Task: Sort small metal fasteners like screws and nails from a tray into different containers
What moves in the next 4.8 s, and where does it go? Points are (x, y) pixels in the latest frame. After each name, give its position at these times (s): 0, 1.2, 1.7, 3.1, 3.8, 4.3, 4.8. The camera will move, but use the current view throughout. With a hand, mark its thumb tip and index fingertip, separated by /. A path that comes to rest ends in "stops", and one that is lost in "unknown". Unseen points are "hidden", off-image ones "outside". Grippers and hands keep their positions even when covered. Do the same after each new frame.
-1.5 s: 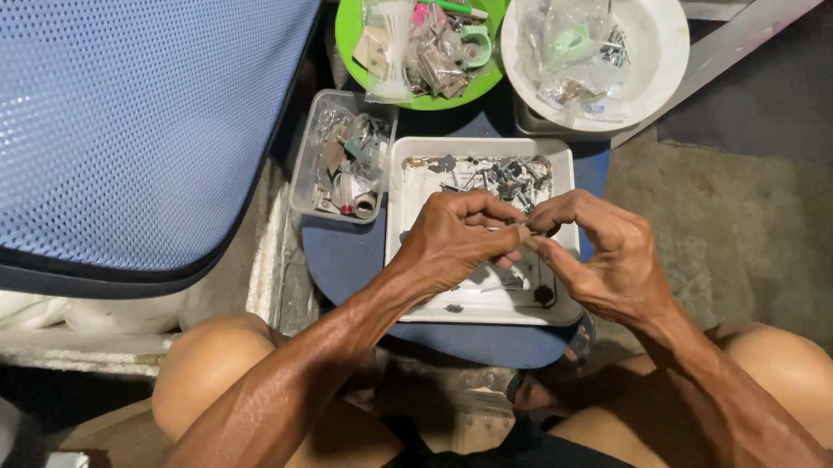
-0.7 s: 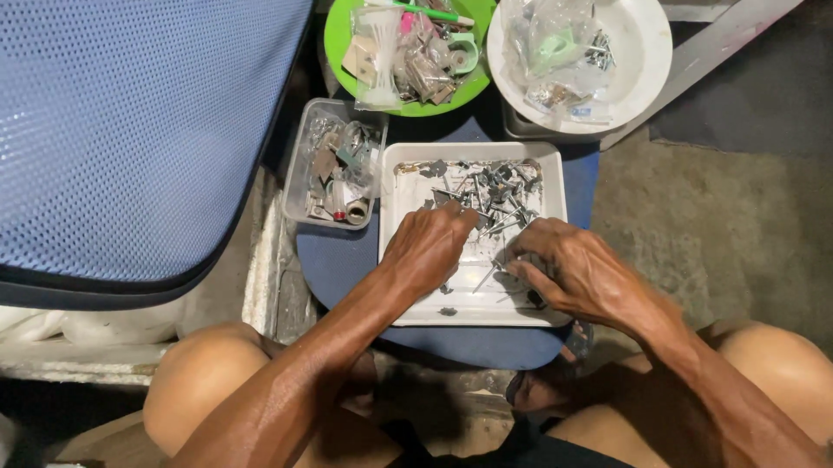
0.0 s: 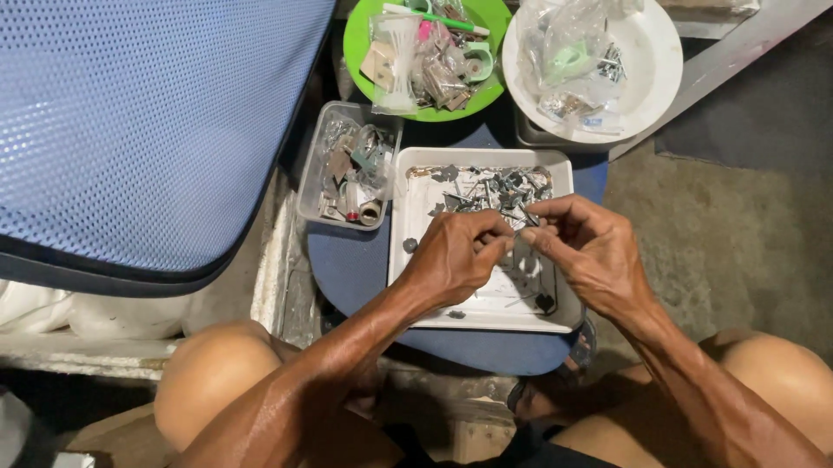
metal roofing nail: (523, 221) (513, 249) hidden hidden hidden hidden hidden
left hand: (504, 243)/(509, 245) (520, 253)/(497, 249) (485, 194)/(464, 201) (497, 222)/(503, 214) (483, 211)/(482, 193) (485, 236)/(488, 229) (501, 249)/(505, 254)
right hand: (528, 237)/(530, 211) (522, 249)/(522, 247) (461, 297)/(463, 283) (525, 226)/(523, 222) (531, 255)/(527, 253) (535, 252)/(522, 239) (523, 242)/(526, 219)

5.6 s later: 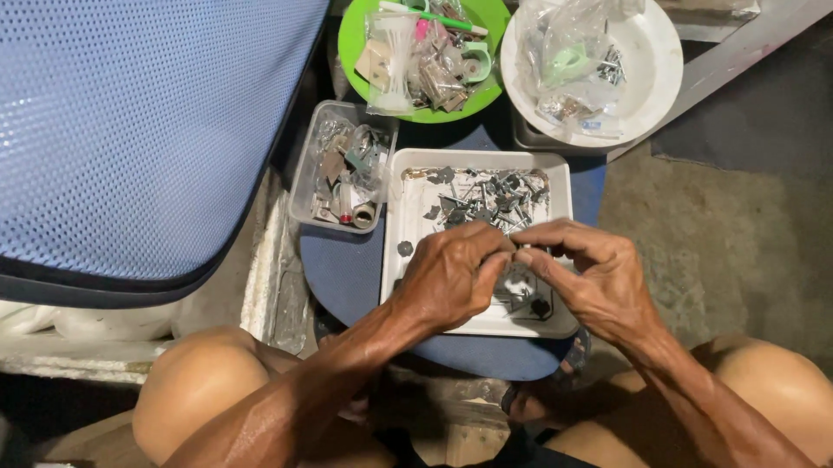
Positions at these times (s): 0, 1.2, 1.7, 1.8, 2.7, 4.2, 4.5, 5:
metal roofing nail: hidden hidden (529, 248) (533, 250) (537, 225) hidden hidden hidden
metal roofing nail: hidden hidden hidden hidden hidden (511, 244) (522, 228) (512, 246)
left hand: (504, 255)/(510, 258) (486, 215)/(484, 222) (504, 226)/(520, 201) (507, 240)/(511, 242) (535, 230)/(523, 207) (485, 238)/(497, 233) (485, 239)/(491, 242) (486, 250)/(497, 246)
right hand: (521, 254)/(515, 245) (523, 221)/(507, 193) (537, 247)/(527, 241) (544, 250)/(532, 245) (530, 236)/(536, 222) (523, 247)/(519, 248) (532, 234)/(531, 219) (532, 258)/(521, 240)

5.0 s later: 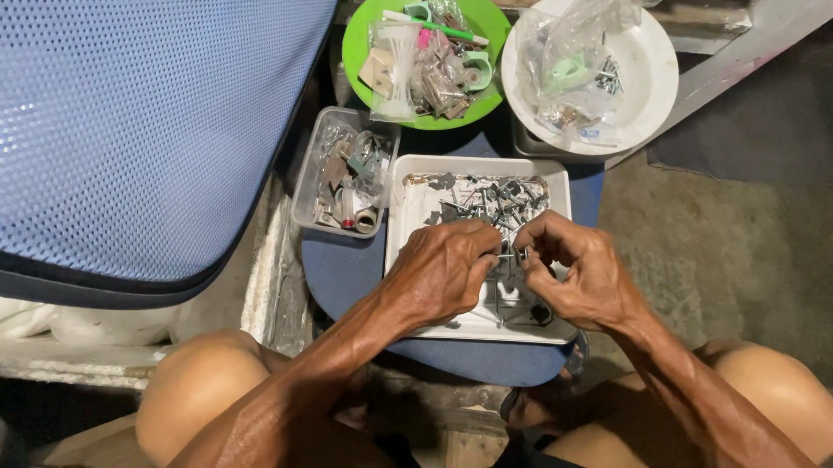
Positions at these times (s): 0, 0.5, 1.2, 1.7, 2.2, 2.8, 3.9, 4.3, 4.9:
metal roofing nail: hidden hidden hidden (510, 193) (532, 238) (511, 267) hidden hidden hidden
left hand: (486, 258)/(497, 254) (520, 258)/(512, 250) (489, 227)/(489, 236) (491, 232)/(494, 223) (506, 233)/(518, 235) (510, 269)/(512, 256) (491, 223)/(505, 190) (499, 245)/(506, 245) (532, 241)/(523, 207)
right hand: (531, 267)/(520, 249) (507, 255)/(510, 256) (538, 203)/(524, 184) (524, 195)/(520, 186) (542, 245)/(543, 236) (512, 275)/(517, 269) (534, 243)/(529, 224) (545, 242)/(536, 230) (531, 235)/(532, 232)

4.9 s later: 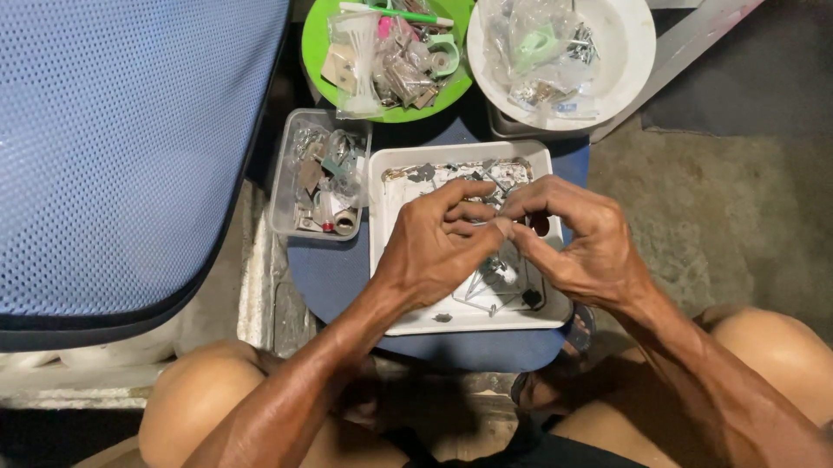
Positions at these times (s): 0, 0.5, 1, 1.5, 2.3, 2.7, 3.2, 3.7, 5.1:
metal roofing nail: hidden hidden hidden (503, 210) (491, 234) (498, 231) hidden hidden hidden
left hand: (504, 229)/(496, 194) (460, 215)/(455, 209) (464, 222)/(456, 217) (488, 231)/(485, 198) (483, 243)/(486, 249) (490, 243)/(479, 234) (471, 230)/(468, 234) (471, 233)/(483, 217) (481, 231)/(479, 209)
right hand: (503, 223)/(504, 220) (530, 261)/(527, 255) (506, 211)/(489, 196) (515, 211)/(526, 193) (502, 238)/(497, 229) (520, 230)/(517, 226) (528, 212)/(512, 185) (510, 244)/(502, 244) (507, 238)/(514, 228)

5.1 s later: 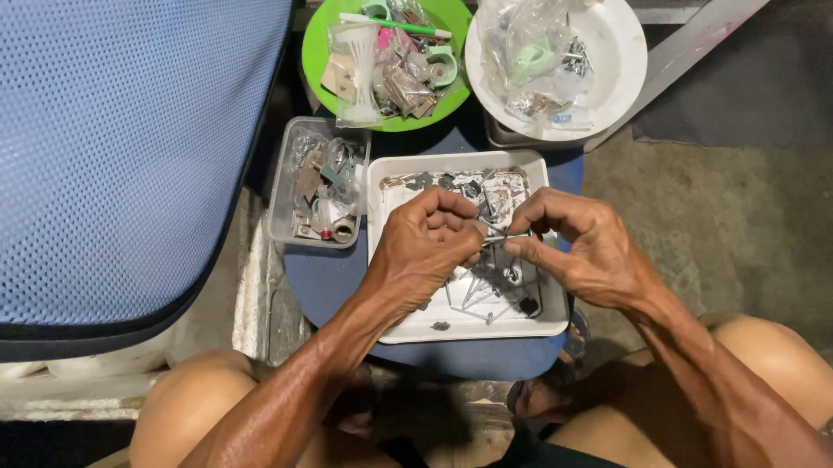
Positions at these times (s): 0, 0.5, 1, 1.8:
metal roofing nail: (505, 238) (493, 252) (500, 276) hidden
left hand: (480, 237)/(477, 216) (498, 259)/(485, 249) (444, 232)/(441, 223) (433, 206)/(433, 227)
right hand: (506, 245)/(512, 235) (496, 254)/(500, 252) (508, 277)/(521, 271) (489, 244)/(482, 243)

